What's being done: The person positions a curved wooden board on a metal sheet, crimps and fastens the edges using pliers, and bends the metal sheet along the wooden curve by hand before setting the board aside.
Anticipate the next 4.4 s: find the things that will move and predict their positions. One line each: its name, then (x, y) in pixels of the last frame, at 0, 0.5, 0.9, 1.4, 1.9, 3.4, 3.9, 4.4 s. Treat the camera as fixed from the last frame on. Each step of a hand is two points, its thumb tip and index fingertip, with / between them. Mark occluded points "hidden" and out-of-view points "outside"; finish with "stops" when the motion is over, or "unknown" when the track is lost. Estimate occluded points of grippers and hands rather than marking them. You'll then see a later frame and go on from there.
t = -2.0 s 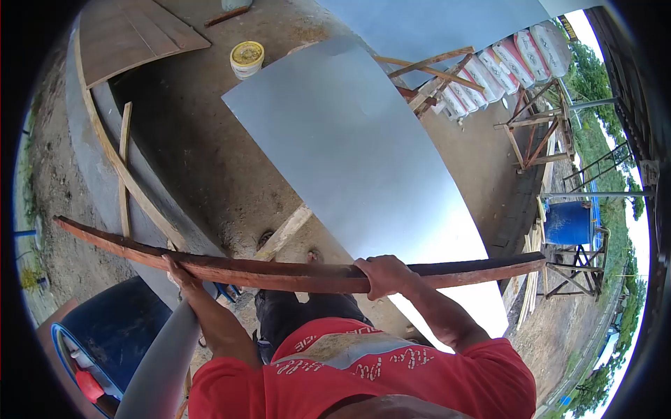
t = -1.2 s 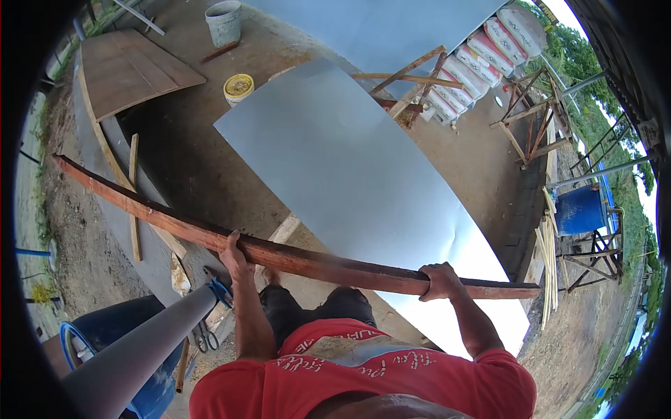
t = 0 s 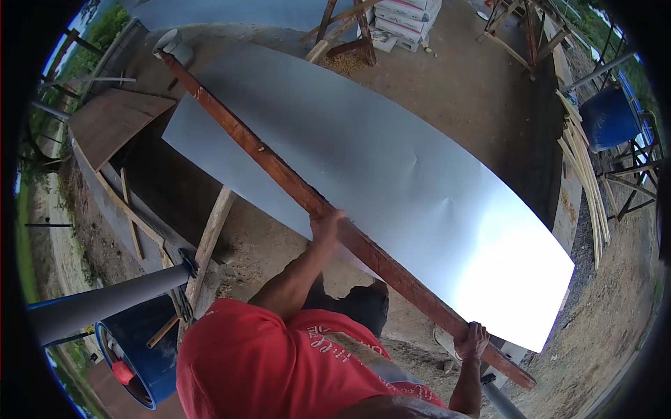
long reddish-brown wooden board: (320, 207) (447, 237) (474, 240) (485, 243) (488, 248) (282, 127) (253, 110) (259, 110)
left hand: (340, 211)/(333, 206) (399, 186)/(388, 187) (451, 208)/(436, 208) (468, 215)/(452, 215) (475, 225)/(462, 230) (194, 268)/(187, 271) (198, 265)/(194, 267) (220, 298)/(216, 296)
right hand: (462, 335)/(470, 326) (497, 284)/(501, 275) (518, 282)/(521, 273) (526, 281)/(529, 274) (532, 280)/(535, 276) (305, 181)/(307, 159) (258, 123)/(259, 100) (263, 122)/(265, 101)

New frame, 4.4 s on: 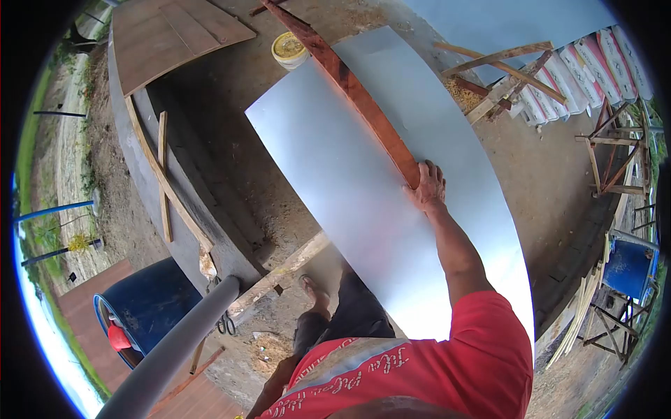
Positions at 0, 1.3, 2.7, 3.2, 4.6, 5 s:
long reddish-brown wooden board: (409, 170) (427, 202) (389, 139) (386, 136) (382, 127) (374, 120)
blue-handled pliers: hidden (146, 305) (265, 51) (198, 115) (150, 130) (202, 17)
left hand: (303, 362)/(289, 349) (160, 342)/(126, 320) (252, 69)/(254, 59) (188, 132)/(191, 131) (136, 151)/(143, 143) (188, 26)/(200, 18)
right hand: (408, 189)/(422, 163) (410, 188)/(421, 164) (345, 103)/(371, 80) (349, 102)/(374, 87) (337, 85)/(358, 63) (330, 70)/(337, 58)

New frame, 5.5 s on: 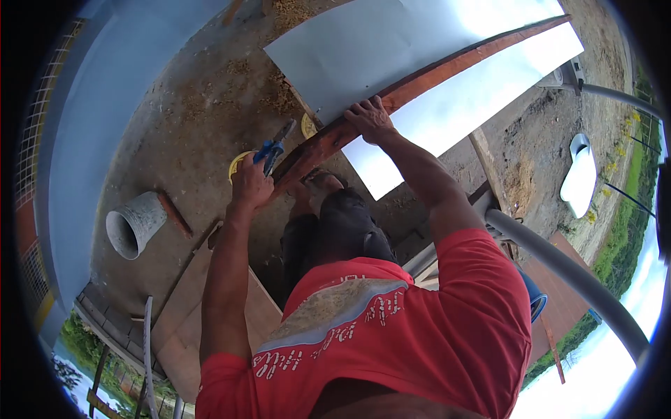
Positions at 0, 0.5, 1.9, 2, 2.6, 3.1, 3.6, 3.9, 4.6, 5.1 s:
long reddish-brown wooden board: (409, 87) (413, 75) (353, 57) stops
blue-handled pliers: (273, 149) (242, 174) (305, 120) (306, 120) (318, 107) (316, 103) (302, 149) (275, 159) (301, 107) (308, 100)
small metal nail: hidden hidden hidden hidden hidden (329, 85) (324, 104) (324, 96) (315, 101) hidden
left hand: (268, 178)/(262, 159) (239, 188)/(232, 193) (291, 148)/(293, 122) (292, 146)/(291, 119) (296, 132)/(291, 112) (311, 138)/(310, 122) (291, 183)/(295, 162) (273, 189)/(273, 171) (291, 132)/(284, 114) (301, 125)/(293, 108)
right hand: (359, 125)/(345, 115) (364, 117)/(348, 104) (311, 143)/(319, 132) (327, 129)/(337, 106) (340, 120)/(343, 77) (334, 82)/(330, 83) (333, 109)/(330, 101) (325, 97)/(323, 93) (313, 109)/(314, 99) (312, 109)/(313, 102)

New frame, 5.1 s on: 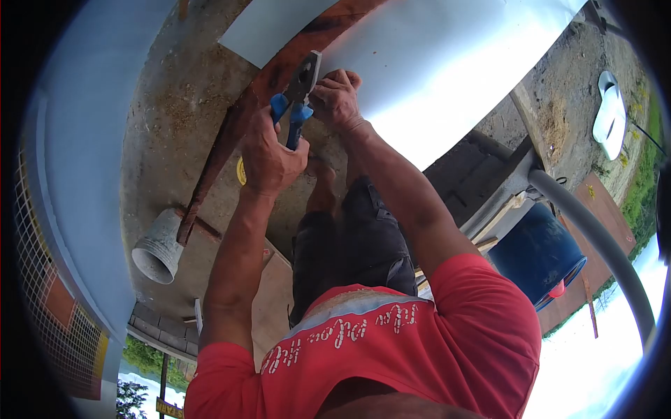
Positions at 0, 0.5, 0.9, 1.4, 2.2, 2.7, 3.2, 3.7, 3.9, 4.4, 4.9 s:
long reddish-brown wooden board: (338, 19) (338, 19) (338, 19) (338, 19) outside outside (424, 12) (399, 25) (399, 28) (401, 32) (411, 28)
blue-handled pliers: (296, 100) (303, 104) (298, 108) (282, 104) (196, 149) (198, 168) (240, 176) stops
left hand: (296, 137)/(277, 119) (294, 136)/(282, 118) (290, 144)/(275, 124) (297, 131)/(269, 116) (208, 173)/(200, 154) (210, 192)/(203, 175) (251, 193)/(244, 177) (249, 187)/(242, 184) stops
right hand: (307, 101)/(305, 91) (324, 110)/(339, 66) unknown

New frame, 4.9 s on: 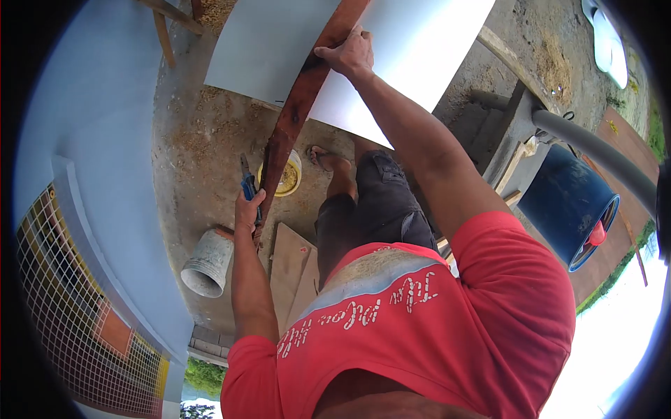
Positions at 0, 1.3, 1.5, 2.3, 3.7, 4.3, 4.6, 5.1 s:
long reddish-brown wooden board: (346, 18) (333, 27) (331, 25) (330, 24) (342, 30) (345, 34) (344, 35) (342, 29)
blue-handled pliers: (247, 180) (261, 127) (265, 123) (269, 118) (239, 113) (255, 166) (252, 162) (236, 151)
small metal nail: (280, 103) (280, 103) hidden hidden (246, 74) (304, 64) (301, 66) (281, 58)
left hand: (263, 191)/(256, 188) (253, 158)/(253, 139) (254, 153)/(256, 133) (255, 142)/(256, 126) (240, 147)/(256, 122) (255, 189)/(252, 190) (252, 184)/(251, 186) (246, 174)/(239, 170)
right hand: (317, 52)/(355, 31) (290, 64)/(287, 56) (290, 65)/(288, 56) (292, 66)/(287, 53) (251, 81)/(255, 76) (318, 62)/(312, 61) (313, 66)/(309, 65) (296, 69)/(286, 68)

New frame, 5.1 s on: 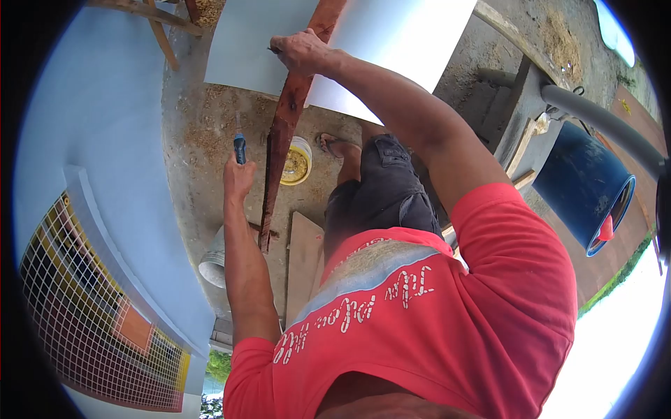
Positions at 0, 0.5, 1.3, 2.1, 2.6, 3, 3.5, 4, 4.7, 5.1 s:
long reddish-brown wooden board: (327, 15) (303, 19) (303, 19) (303, 19) (303, 19) (303, 19) (307, 17) (269, 19) (264, 42) (264, 42)
blue-handled pliers: (239, 142) (251, 133) (267, 102) (256, 107) (260, 102) (253, 116) (258, 163) (224, 155) (254, 138) (265, 109)
small metal nail: (272, 49) (273, 80) hidden hidden hidden hidden hidden hidden hidden hidden
left hand: (250, 164)/(244, 161) (257, 158)/(242, 137) (262, 123)/(250, 105) (259, 120)/(243, 101) (261, 124)/(245, 107) (260, 141)/(252, 121) (264, 189)/(263, 165) (227, 171)/(228, 151) (272, 159)/(258, 147) (277, 137)/(258, 128)
right hand: (288, 58)/(278, 59) (277, 82)/(276, 84) (285, 76)/(284, 80) (275, 81)/(275, 84) (278, 82)/(277, 83) (265, 73)/(263, 75) (303, 24)/(298, 22) (262, 30)/(256, 18) (287, 82)/(283, 77) (286, 88)/(278, 85)

